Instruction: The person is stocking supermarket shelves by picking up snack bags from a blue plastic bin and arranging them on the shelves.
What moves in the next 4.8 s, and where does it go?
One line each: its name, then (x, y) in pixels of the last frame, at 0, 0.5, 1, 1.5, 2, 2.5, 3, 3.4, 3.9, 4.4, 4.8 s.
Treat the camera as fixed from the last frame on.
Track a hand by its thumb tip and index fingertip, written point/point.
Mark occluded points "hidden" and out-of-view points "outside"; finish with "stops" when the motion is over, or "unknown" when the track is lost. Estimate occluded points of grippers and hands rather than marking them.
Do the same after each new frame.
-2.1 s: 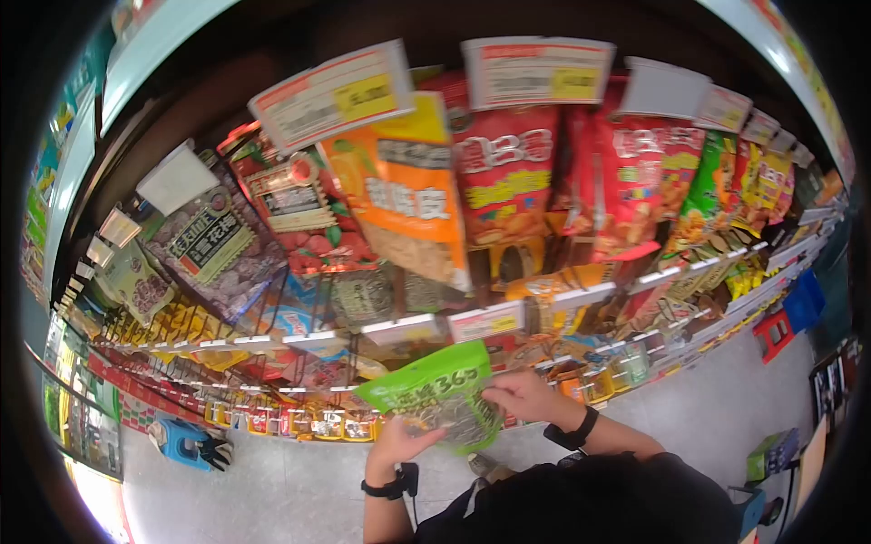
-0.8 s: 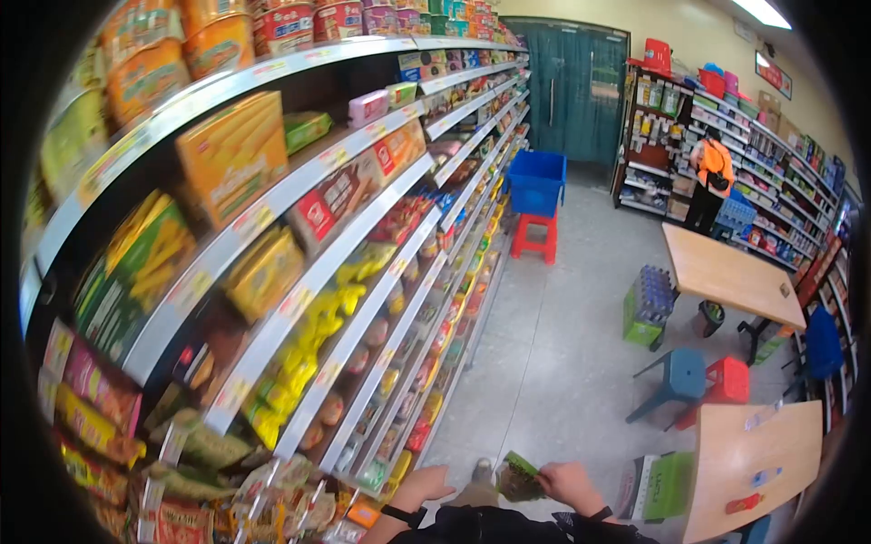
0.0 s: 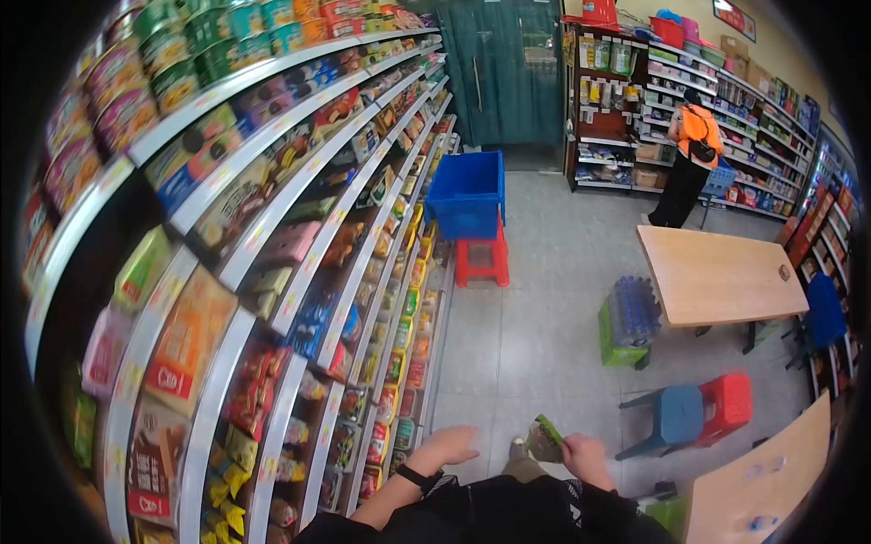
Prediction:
green snack bag: (546, 439) (515, 257) (469, 153) (460, 144) (450, 174) (446, 179) (457, 163) hidden hidden hidden hidden
left hand: (477, 454)/(475, 430) (470, 309)/(461, 298) (442, 191)/(438, 186) (431, 199)/(425, 200) (443, 177)/(433, 182) (452, 186)/(441, 193) (475, 219)/(462, 228) (522, 288)/(511, 304) (561, 391)/(559, 412) outside outside
right hand: (561, 444)/(567, 447) (529, 264)/(535, 267) (483, 154)/(487, 156) (465, 144)/(468, 146) (457, 179)/(459, 182) (454, 182)/(455, 183) (445, 184)/(445, 185) (490, 282)/(486, 285) (508, 394)/(504, 396) outside outside

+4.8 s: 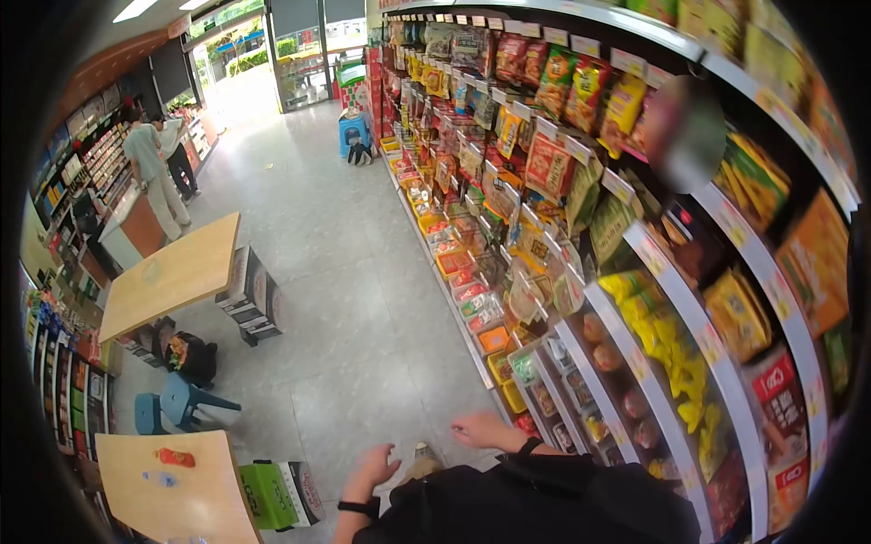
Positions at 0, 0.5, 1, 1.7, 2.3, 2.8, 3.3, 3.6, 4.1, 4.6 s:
blue and clear snack bag: (461, 95) (461, 95) (461, 95) (470, 91) (451, 88) (442, 134) (478, 265) (489, 359) outside outside
left hand: (399, 462)/(392, 446) (391, 278)/(389, 271) (389, 160)/(388, 158) (400, 113)/(403, 112) (413, 113)/(418, 113) (432, 116)/(450, 113) (468, 228)/(486, 234) (491, 336)/(505, 350) outside outside
right hand: (454, 434)/(456, 430) (433, 275)/(437, 277) (432, 118)/(435, 115) (452, 76)/(463, 80) (440, 73)/(447, 72) (434, 110)/(446, 108) (462, 244)/(469, 265) (497, 345)/(488, 337) outside outside

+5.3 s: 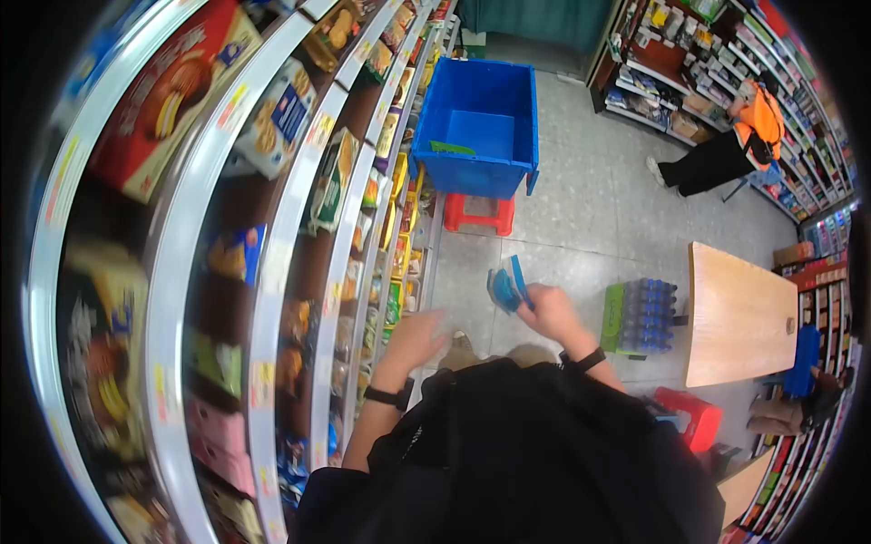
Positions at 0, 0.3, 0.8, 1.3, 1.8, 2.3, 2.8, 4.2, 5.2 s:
blue and clear snack bag: (508, 287) (511, 161) (472, 120) (453, 141) (458, 145) (458, 145) (458, 145) hidden hidden
tan and clear bag of black seeds: hidden hidden (454, 153) (454, 153) (454, 153) (450, 157) (456, 171) (570, 473) outside
left hand: (445, 335)/(441, 313) (436, 185)/(431, 167) (434, 149)/(422, 149) (440, 142)/(425, 151) (439, 146)/(423, 155) (454, 170)/(434, 176) (465, 191)/(443, 199) (595, 494)/(588, 498) outside
right hand: (522, 302)/(531, 303) (519, 152)/(525, 157) (480, 100)/(480, 103) (457, 117)/(455, 119) (458, 107)/(464, 109) (457, 129)/(462, 133) (472, 149)/(472, 154) (562, 528)/(560, 538) outside

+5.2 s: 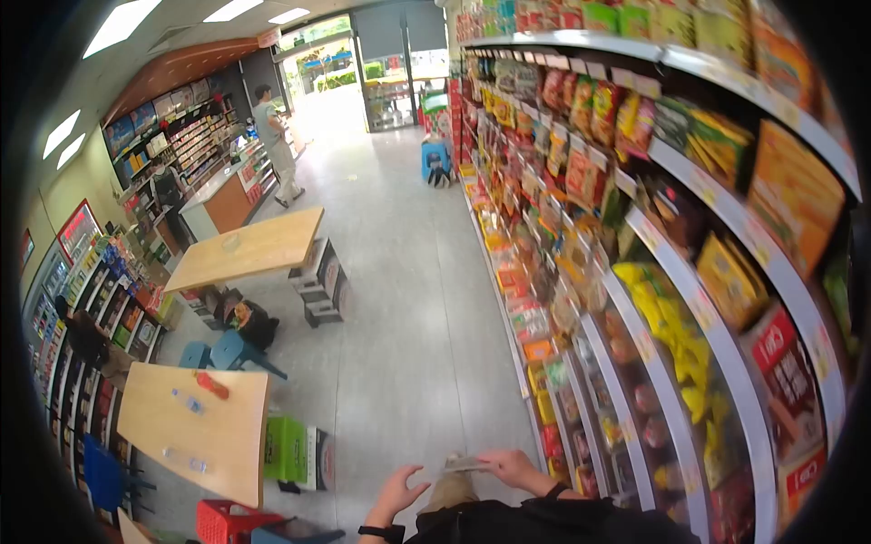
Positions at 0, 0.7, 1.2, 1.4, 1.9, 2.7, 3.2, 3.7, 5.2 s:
tan and clear bag of black seeds: (467, 464) (474, 255) (442, 194) (450, 186) (506, 157) (543, 147) (544, 144) (546, 143) (566, 138)
left hand: (429, 484)/(421, 467) (418, 265)/(418, 261) (431, 180)/(429, 177) (442, 165)/(440, 166) (487, 130)/(488, 131) (535, 124)/(536, 122) (532, 123)/(533, 123) (532, 119)/(534, 119) (512, 213)/(514, 216)
right hand: (482, 467)/(478, 458) (474, 228)/(482, 239) (453, 166)/(457, 171) (459, 160)/(462, 166) (501, 131)/(500, 133) (545, 119)/(546, 122) (545, 109)/(551, 108) (545, 105)/(547, 106) (495, 185)/(493, 188)

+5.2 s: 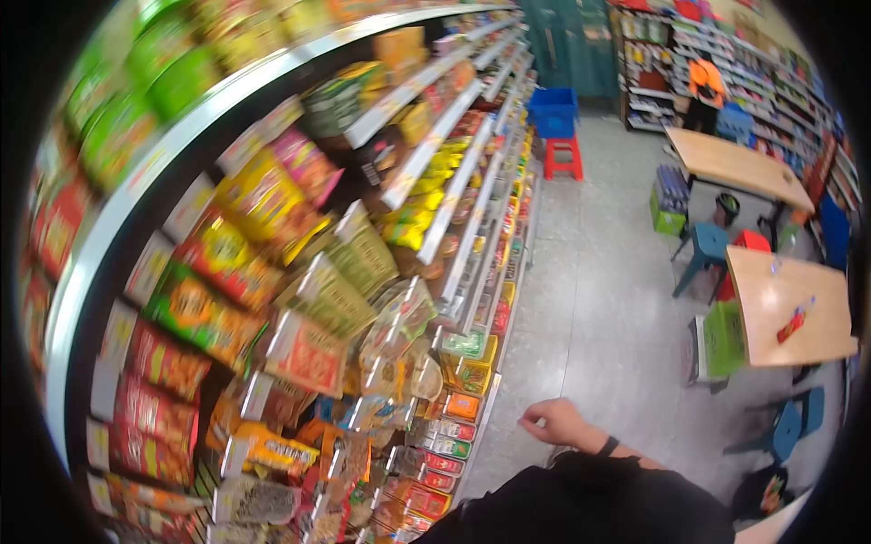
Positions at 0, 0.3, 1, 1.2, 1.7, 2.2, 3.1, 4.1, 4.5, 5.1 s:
blue and clear snack bag: hidden hidden hidden hidden hidden hidden (545, 78) (548, 68) (558, 85) (623, 117)
left hand: (464, 472)/(461, 471) (524, 382)/(522, 379) (558, 207)/(555, 204) (582, 152)/(581, 148) (586, 126)/(582, 128) (561, 115)/(556, 118) (540, 93)/(537, 96) (550, 82)/(546, 85) (575, 92)/(565, 95) (622, 117)/(625, 121)
right hand: (521, 425)/(526, 425) (610, 339)/(612, 341) (604, 178)/(607, 179) (608, 157)/(611, 158) (622, 114)/(624, 115) (576, 89)/(578, 89) (557, 82)/(555, 81) (551, 66)/(550, 66) (560, 78)/(559, 78) (616, 94)/(616, 97)

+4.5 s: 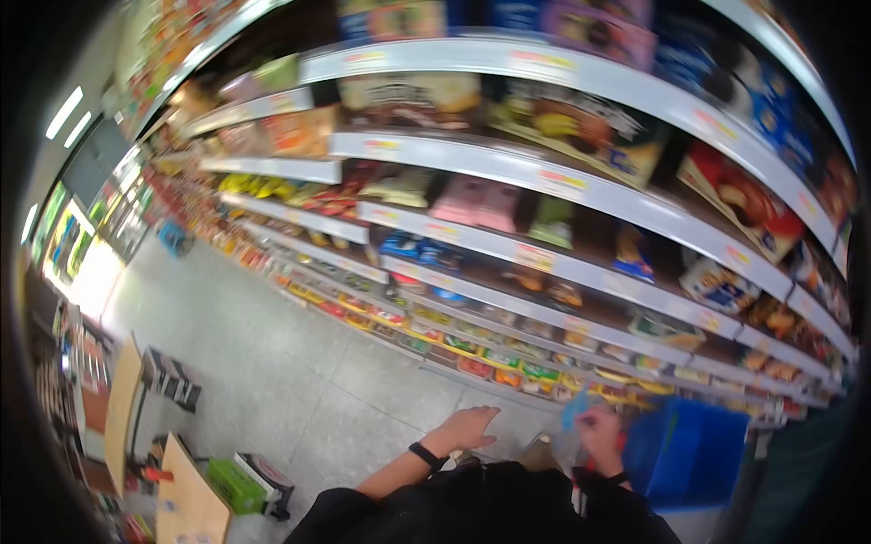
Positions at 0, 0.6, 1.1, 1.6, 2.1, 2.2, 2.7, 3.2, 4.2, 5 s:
blue and clear snack bag: (577, 413) (274, 433) (213, 341) (183, 321) (174, 278) (169, 268) (157, 247) (158, 216) (176, 165) (176, 162)
left hand: (492, 440)/(497, 411) (289, 442)/(272, 431) (202, 343)/(200, 338) (170, 323)/(171, 323) (165, 280)/(165, 281) (159, 268)/(159, 269) (147, 244)/(151, 244) (151, 208)/(149, 210) (170, 157)/(169, 156) (170, 153)/(169, 153)
right hand: (581, 421)/(580, 418) (256, 430)/(240, 409) (208, 332)/(208, 329) (174, 310)/(181, 310) (168, 267)/(172, 269) (164, 258)/(170, 260) (156, 239)/(161, 240) (154, 214)/(158, 214) (170, 164)/(173, 163) (171, 160)/(173, 159)

